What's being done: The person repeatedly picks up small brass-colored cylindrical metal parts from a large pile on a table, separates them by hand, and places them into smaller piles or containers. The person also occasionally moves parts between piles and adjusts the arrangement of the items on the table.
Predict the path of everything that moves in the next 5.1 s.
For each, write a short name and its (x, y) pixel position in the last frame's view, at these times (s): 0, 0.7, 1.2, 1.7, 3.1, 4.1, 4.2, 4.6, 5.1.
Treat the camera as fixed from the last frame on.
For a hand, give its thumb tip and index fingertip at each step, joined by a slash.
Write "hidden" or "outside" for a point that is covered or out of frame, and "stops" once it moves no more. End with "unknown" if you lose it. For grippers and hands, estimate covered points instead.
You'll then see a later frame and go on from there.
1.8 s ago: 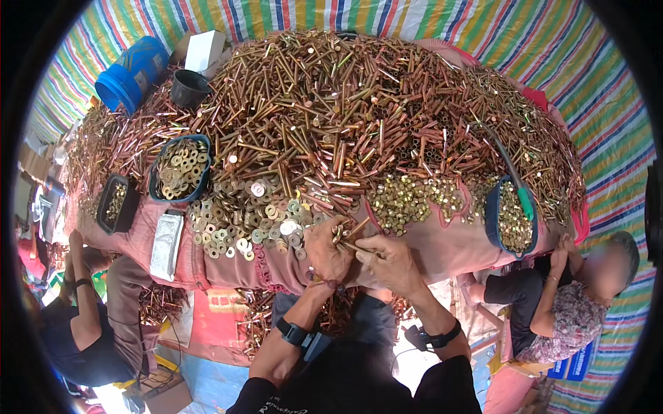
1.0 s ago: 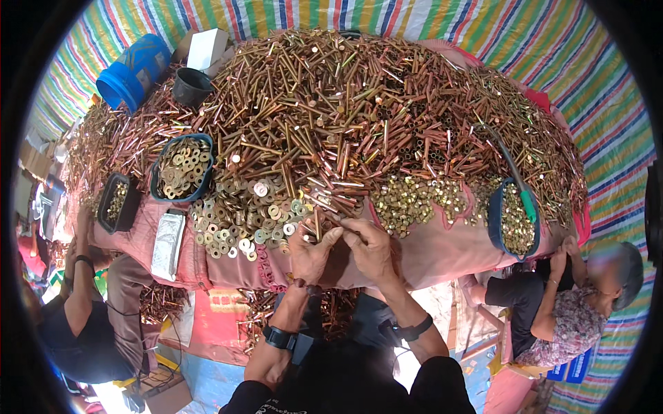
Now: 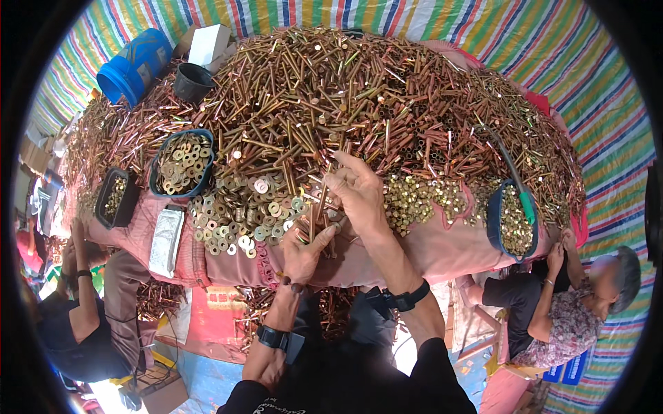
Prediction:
bundle of brass bolts: (309, 230) (303, 227) (300, 228) (282, 240) (295, 248) (323, 256) (323, 256) (325, 262) (323, 269)
left hand: (333, 230)/(325, 211) (319, 221)/(312, 211) (301, 214)/(302, 211) (281, 224)/(283, 223) (304, 238)/(297, 231) (340, 253)/(335, 240) (340, 253)/(336, 241) (340, 263)/(339, 253) (338, 263)/(334, 256)
right hand: (325, 178)/(335, 155) (339, 223)/(337, 214) (317, 260)/(325, 257) (335, 248)/(337, 252) (330, 264)/(335, 254) (353, 235)/(352, 233) (352, 236)/(352, 234) (351, 236)/(350, 236) (341, 235)/(344, 237)

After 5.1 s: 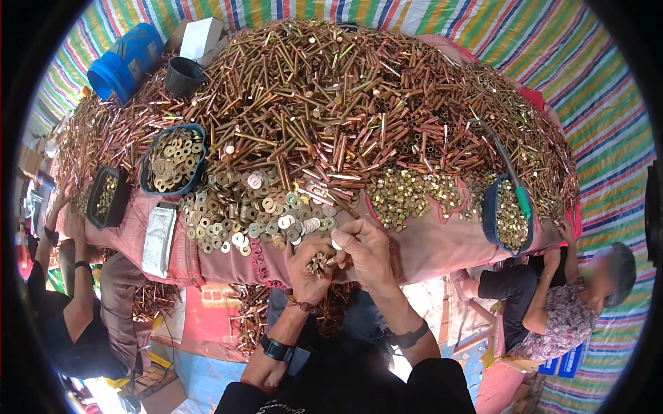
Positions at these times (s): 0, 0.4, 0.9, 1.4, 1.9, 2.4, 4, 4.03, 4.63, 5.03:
bundle of brass bolts: (319, 265) (321, 262) (322, 261) (322, 260) (324, 261) (323, 260) (335, 264) stops
copper-colored metal sleeve: hidden (351, 209) (372, 234) hidden hidden hidden hidden hidden hidden hidden
left hand: (334, 259)/(330, 252) (335, 259)/(330, 253) (331, 256)/(328, 252) (335, 259)/(330, 251) (336, 255)/(330, 247) (337, 252)/(325, 239) (344, 266)/(340, 250) (345, 266)/(340, 250) (348, 269)/(341, 255) (350, 267)/(340, 256)
right hand: (337, 231)/(340, 232) (348, 213)/(358, 207) (387, 225)/(386, 221) (341, 236)/(344, 216) (365, 236)/(365, 225) (391, 221)/(394, 213) (359, 240)/(354, 230) (358, 240)/(353, 231) (353, 249)/(354, 237) (349, 251)/(355, 241)

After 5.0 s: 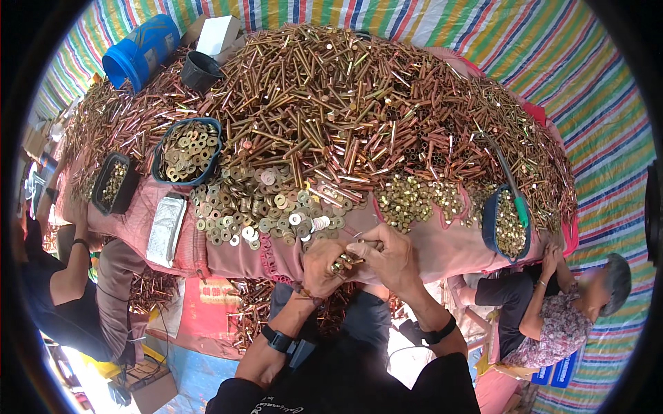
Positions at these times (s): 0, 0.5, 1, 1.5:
right hand: (357, 249)/(363, 240) (358, 244)/(365, 240) (354, 251)/(365, 246) (378, 227)/(382, 226)

